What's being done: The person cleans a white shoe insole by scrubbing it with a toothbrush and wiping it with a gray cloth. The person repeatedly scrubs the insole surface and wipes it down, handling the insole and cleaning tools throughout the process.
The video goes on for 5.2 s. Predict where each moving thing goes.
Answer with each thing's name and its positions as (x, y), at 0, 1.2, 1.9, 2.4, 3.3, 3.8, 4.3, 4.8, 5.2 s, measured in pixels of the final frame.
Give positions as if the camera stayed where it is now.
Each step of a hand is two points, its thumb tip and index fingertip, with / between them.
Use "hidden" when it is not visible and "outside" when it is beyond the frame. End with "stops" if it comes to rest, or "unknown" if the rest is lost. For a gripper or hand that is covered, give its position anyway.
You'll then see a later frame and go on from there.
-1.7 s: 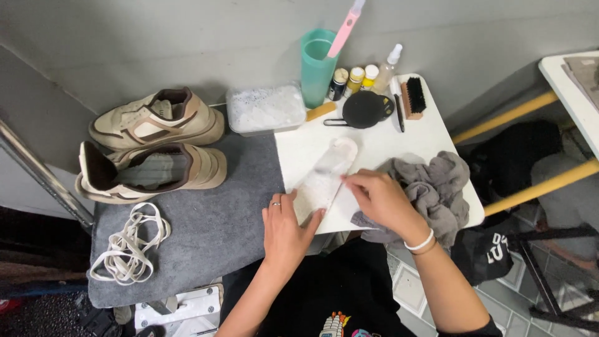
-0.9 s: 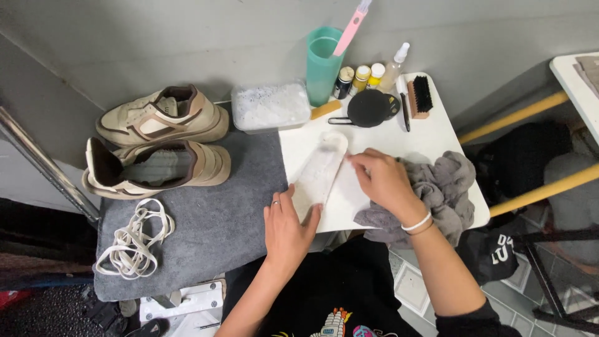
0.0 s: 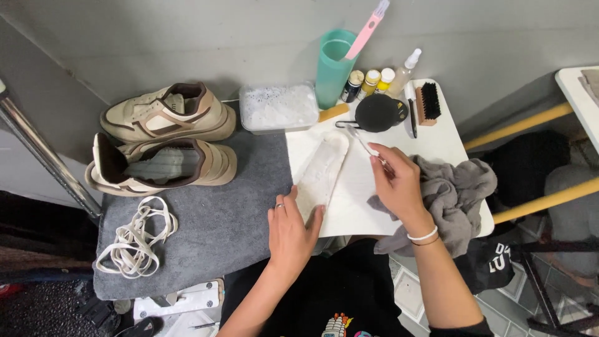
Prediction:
white toothbrush: (368, 148) (346, 154) (347, 161) (346, 161) (350, 158) (345, 169) (337, 173) (346, 163) (331, 180)
right hand: (374, 157)/(368, 146) (355, 164)/(344, 154) (358, 172)/(348, 173) (356, 171)/(348, 174) (361, 168)/(355, 174) (353, 181)/(348, 186) (348, 181)/(344, 188) (358, 173)/(348, 176) (344, 186)/(334, 193)

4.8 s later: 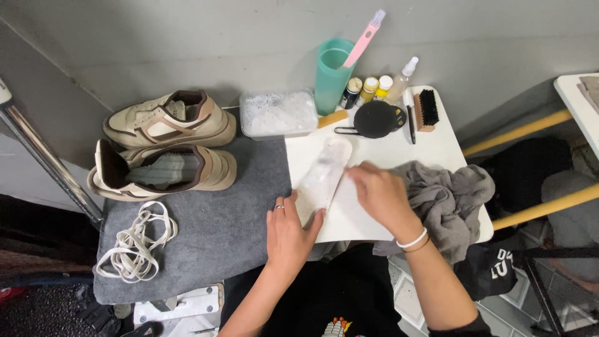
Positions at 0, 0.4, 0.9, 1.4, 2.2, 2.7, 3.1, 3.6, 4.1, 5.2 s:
white toothbrush: (344, 168) (329, 186) (341, 174) (348, 161) (351, 159) (338, 174) (347, 165) (353, 158) stops
right hand: (356, 179)/(346, 182) (342, 192)/(332, 198) (353, 184)/(340, 183) (361, 169)/(350, 172) (363, 167)/(353, 167) (350, 182)/(340, 183) (359, 175)/(350, 174) (365, 165)/(354, 167) (363, 171)/(352, 164) (364, 170)/(355, 173)

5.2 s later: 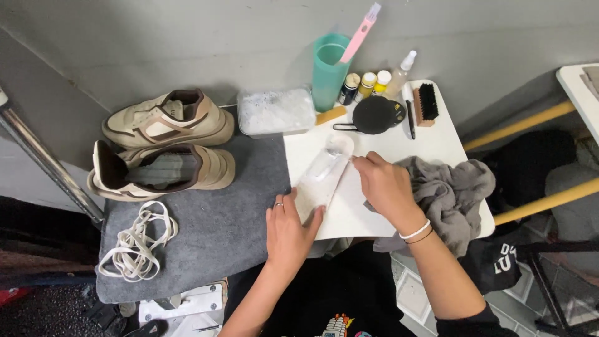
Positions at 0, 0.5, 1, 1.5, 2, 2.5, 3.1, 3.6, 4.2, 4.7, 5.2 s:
white toothbrush: (351, 158) (345, 166) (330, 179) (329, 183) (342, 170) (351, 160) (336, 174) (342, 164) (334, 177) (352, 161) (353, 156)
right hand: (364, 166)/(354, 169) (357, 177)/(349, 176) (346, 187)/(334, 189) (344, 188)/(333, 192) (351, 179)/(342, 180) (364, 168)/(354, 170) (347, 184)/(336, 184) (355, 175)/(344, 175) (347, 184)/(334, 188) (362, 169)/(354, 170) (363, 164)/(356, 169)

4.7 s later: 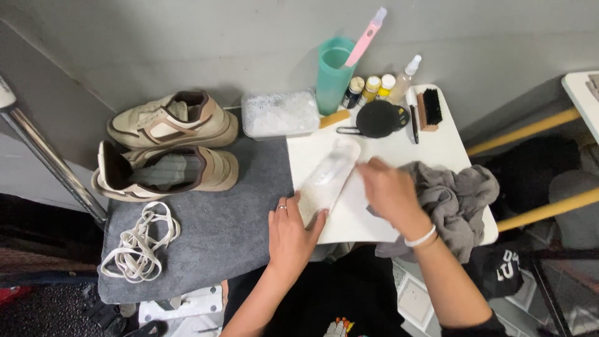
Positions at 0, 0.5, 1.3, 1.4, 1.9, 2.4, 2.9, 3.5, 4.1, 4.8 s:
white toothbrush: (355, 166) (356, 161) (349, 170) (359, 160) (350, 169) (323, 125) (297, 108) (348, 172) (342, 181) (346, 180)
left hand: (325, 212)/(298, 197) (325, 212)/(298, 197) (324, 213)/(299, 197) (325, 213)/(298, 198) (325, 213)/(298, 197) (324, 213)/(299, 201) (330, 228)/(314, 215) (336, 240)/(314, 215) stops
right hand: (365, 175)/(357, 176) (366, 169)/(358, 174) (362, 179)/(354, 185) (370, 168)/(364, 174) (361, 179)/(355, 183) (331, 133)/(323, 130) (300, 107)/(305, 122) (358, 181)/(352, 175) (353, 190)/(343, 185) (356, 188)/(352, 187)

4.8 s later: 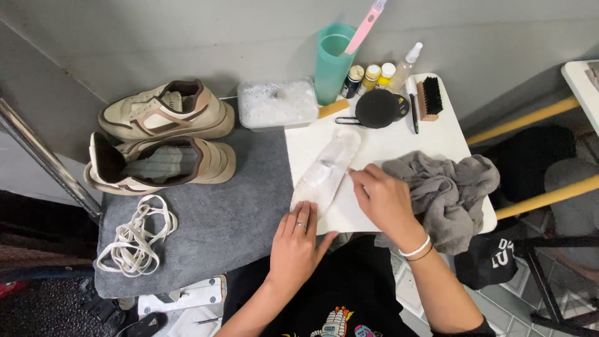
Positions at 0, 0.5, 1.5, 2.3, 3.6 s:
white toothbrush: (346, 170) (343, 174) (343, 173) (338, 181) (332, 185)
right hand: (356, 179)/(352, 178) (352, 182)/(345, 182) (351, 180)/(348, 184) (348, 191)/(336, 181) (347, 195)/(333, 185)

